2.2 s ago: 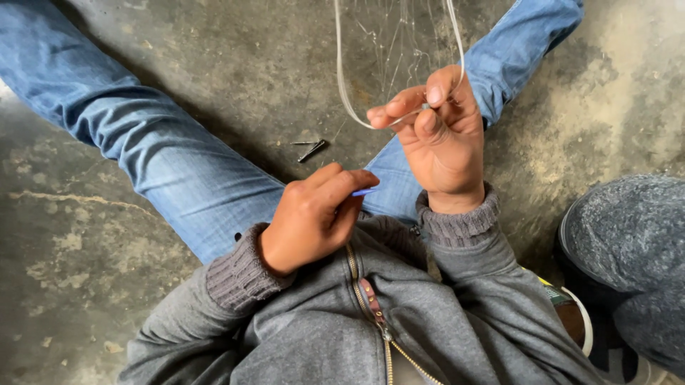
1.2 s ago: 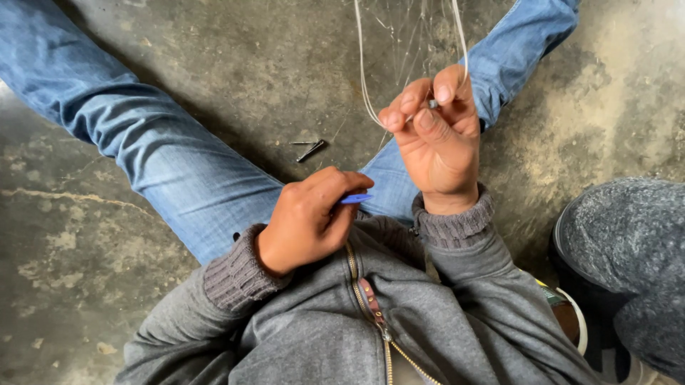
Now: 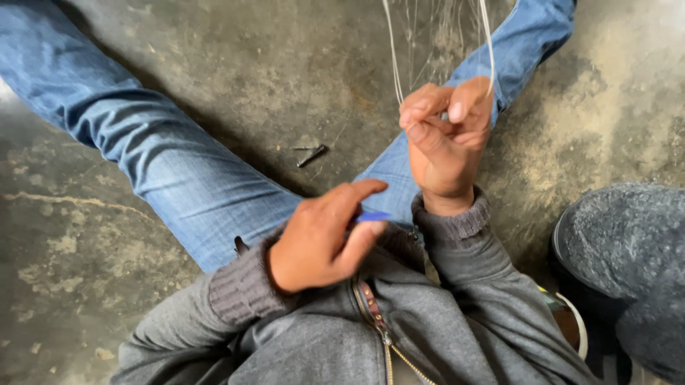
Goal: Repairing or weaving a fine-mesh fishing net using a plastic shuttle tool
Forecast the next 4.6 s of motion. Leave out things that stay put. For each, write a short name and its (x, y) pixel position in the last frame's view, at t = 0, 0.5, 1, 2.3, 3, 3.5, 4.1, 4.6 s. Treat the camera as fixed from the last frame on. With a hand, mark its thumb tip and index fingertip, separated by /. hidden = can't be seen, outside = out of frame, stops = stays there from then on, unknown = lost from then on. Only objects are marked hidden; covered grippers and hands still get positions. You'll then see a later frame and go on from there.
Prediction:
blue plastic netting shuttle: (368, 216) (425, 229) (387, 217) (443, 115) (283, 73) (400, 199) (390, 184) (404, 118)
fine-mesh fishing net with white edge cord: (441, 45) (471, 41) (466, 41) (415, 30) (415, 39) (447, 40) (460, 34) (439, 40)
left hand: (379, 223)/(383, 185) (414, 243)/(430, 203) (388, 224)/(398, 202) (415, 105)/(428, 88) (272, 94)/(269, 72) (385, 191)/(394, 182) (380, 147)/(386, 144) (367, 109)/(389, 89)
right hand: (410, 122)/(455, 117) (416, 135)/(466, 138) (434, 126)/(478, 129) (419, 117)/(435, 110) (420, 107)/(439, 102) (412, 139)/(460, 128) (432, 123)/(469, 123) (440, 140)/(466, 129)

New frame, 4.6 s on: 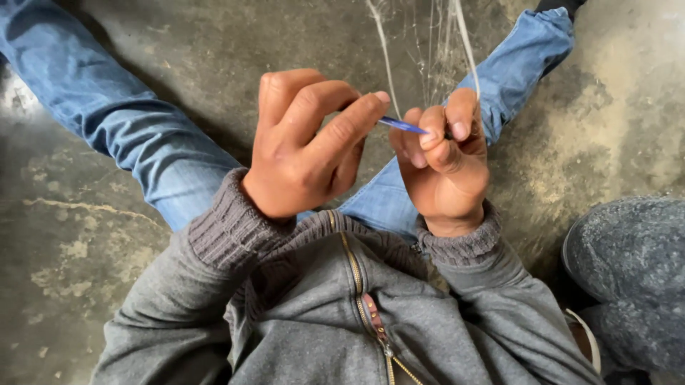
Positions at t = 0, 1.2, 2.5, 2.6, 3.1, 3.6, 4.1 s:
blue plastic netting shuttle: (396, 124) (373, 181) (356, 102) (366, 90) (366, 90) (368, 58) (391, 53)
fine-mesh fishing net with white edge cord: (430, 53) (417, 34) (404, 27) (400, 25) (402, 23) (410, 12) (407, 6)
left hand: (360, 116)/(382, 98) (369, 191)/(375, 194) (355, 106)/(333, 58) (369, 105)/(362, 66) (358, 87)/(364, 73) (339, 63)/(363, 47) (377, 49)/(384, 45)
right hand: (433, 146)/(459, 137) (463, 104)/(470, 99) (441, 114)/(453, 107) (437, 113)/(448, 92) (471, 91)/(462, 81) (454, 92)/(448, 91) (453, 101)/(447, 102)

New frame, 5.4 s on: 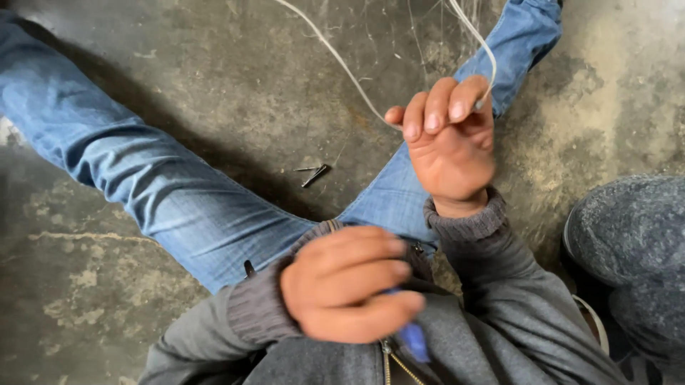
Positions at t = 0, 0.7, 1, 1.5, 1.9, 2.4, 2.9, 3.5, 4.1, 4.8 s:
blue plastic netting shuttle: (409, 332) (403, 139) (402, 209) (332, 304) (354, 276) (368, 275) (377, 272) (372, 265) (509, 324) (396, 125)
fine-mesh fishing net with white edge cord: (413, 51) (391, 50) (384, 53) (389, 55) (381, 60) (378, 75) (402, 64) (408, 62) (408, 59) (386, 59)
left hand: (412, 302)/(410, 298) (376, 131)/(388, 126) (383, 210)/(405, 181) (328, 286)/(346, 284) (333, 266)/(360, 260) (347, 265)/(374, 261) (366, 271)/(381, 263) (363, 264)/(375, 256) (477, 296)/(503, 288) (365, 123)/(366, 118)
right hand: (439, 131)/(456, 120) (468, 162)/(431, 138) (439, 145)/(414, 143) (447, 116)/(432, 129) (443, 124)/(430, 134) (434, 145)/(427, 139) (441, 125)/(458, 120) (455, 113)/(467, 107) (443, 121)/(439, 114) (442, 105)/(422, 117)

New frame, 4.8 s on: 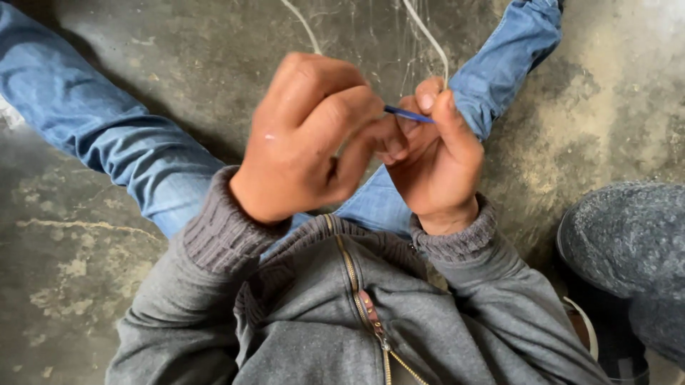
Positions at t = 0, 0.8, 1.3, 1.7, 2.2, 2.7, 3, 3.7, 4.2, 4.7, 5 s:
blue plastic netting shuttle: (400, 112) (193, 22) (340, 269) (449, 315) (396, 111) (390, 78) (151, 239) (347, 98) (348, 120) (340, 120) (337, 150)
fine-mesh fishing net with white edge cord: (391, 48) (381, 55) (396, 59) (424, 46) (408, 45) (427, 42) (420, 52) (417, 59) (405, 63) (414, 60) (417, 59)
left hand: (369, 109)/(370, 104) outside (332, 280)/(345, 275) (384, 335)/(452, 282) (371, 107)/(377, 92) (367, 75)/(404, 88) (230, 236)/(252, 254) (386, 107)/(381, 126) (380, 131)/(381, 136) (374, 129)/(366, 115) (325, 169)/(336, 153)
right hand: (445, 96)/(425, 109) (434, 107)/(427, 108) (450, 133)/(446, 122) (459, 114)/(442, 113) (470, 109)/(448, 117) (444, 104)/(431, 110) (470, 104)/(459, 98) (457, 139)/(448, 132) (453, 131)/(445, 123) (422, 139)/(447, 127) (419, 130)/(449, 122)

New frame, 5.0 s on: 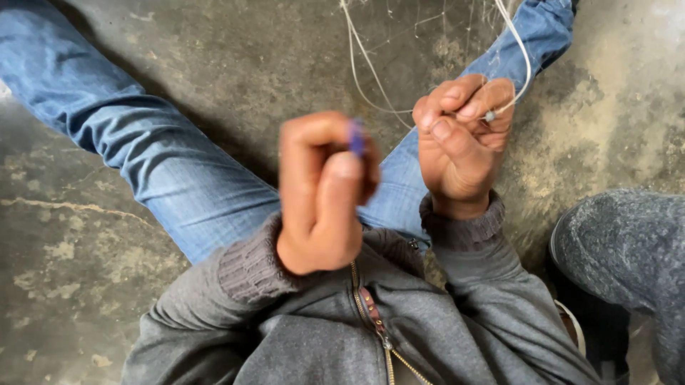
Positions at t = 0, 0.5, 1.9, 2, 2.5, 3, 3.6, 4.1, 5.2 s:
blue plastic netting shuttle: (355, 139) (403, 164) (370, 175) (410, 120) (406, 41) (426, 140) (436, 113) (356, 304) (499, 290)
fine-mesh fishing net with white edge cord: (439, 49) (434, 54) (460, 36) (472, 31) (475, 27) (461, 33) (472, 24) (458, 46) (468, 43)
left hand: (342, 158)/(354, 143) (397, 170)/(402, 170) (366, 172)/(405, 93) (381, 120)/(421, 53) (334, 23)/(385, 13) (423, 110)/(387, 119) (433, 128)/(440, 65) (362, 267)/(365, 272) (473, 268)/(496, 255)
right hand: (435, 124)/(467, 117) (429, 137)/(465, 135) (474, 114)/(493, 107) (474, 116)/(490, 107) (484, 116)/(496, 102) (481, 120)/(491, 113) (487, 129)/(496, 121) (489, 120)/(508, 107) (460, 142)/(521, 124)

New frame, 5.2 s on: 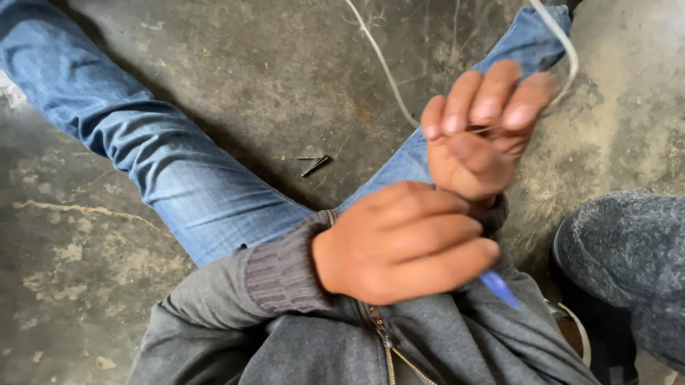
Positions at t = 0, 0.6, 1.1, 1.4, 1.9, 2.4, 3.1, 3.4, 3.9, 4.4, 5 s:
blue plastic netting shuttle: (493, 282) (431, 120) (427, 243) (410, 275) (398, 267) (383, 262) (381, 269) (389, 279) (455, 292) (420, 91) (446, 59)
fine-mesh fishing net with white edge cord: (460, 45) (462, 44) (442, 47) (448, 48) (458, 44) (400, 47) (429, 54) (451, 52) (453, 53) (428, 43) (454, 30)
left hand: (467, 261)/(490, 248) (405, 119)/(405, 116) (417, 193)/(435, 219) (406, 249)/(419, 253) (386, 244)/(399, 244) (366, 245)/(382, 238) (358, 255)/(382, 244) (374, 264)/(390, 258) (431, 271)/(454, 263) (395, 78)/(402, 80) (439, 64)/(441, 55)
right hand: (455, 141)/(512, 122) (498, 147)/(501, 129) (479, 140)/(496, 131) (471, 133)/(492, 130) (475, 122)/(510, 111) (415, 114)/(448, 101) (460, 140)/(479, 101) (474, 137)/(495, 105) (446, 145)/(455, 130) (486, 100)/(468, 106) (458, 94)/(439, 92)

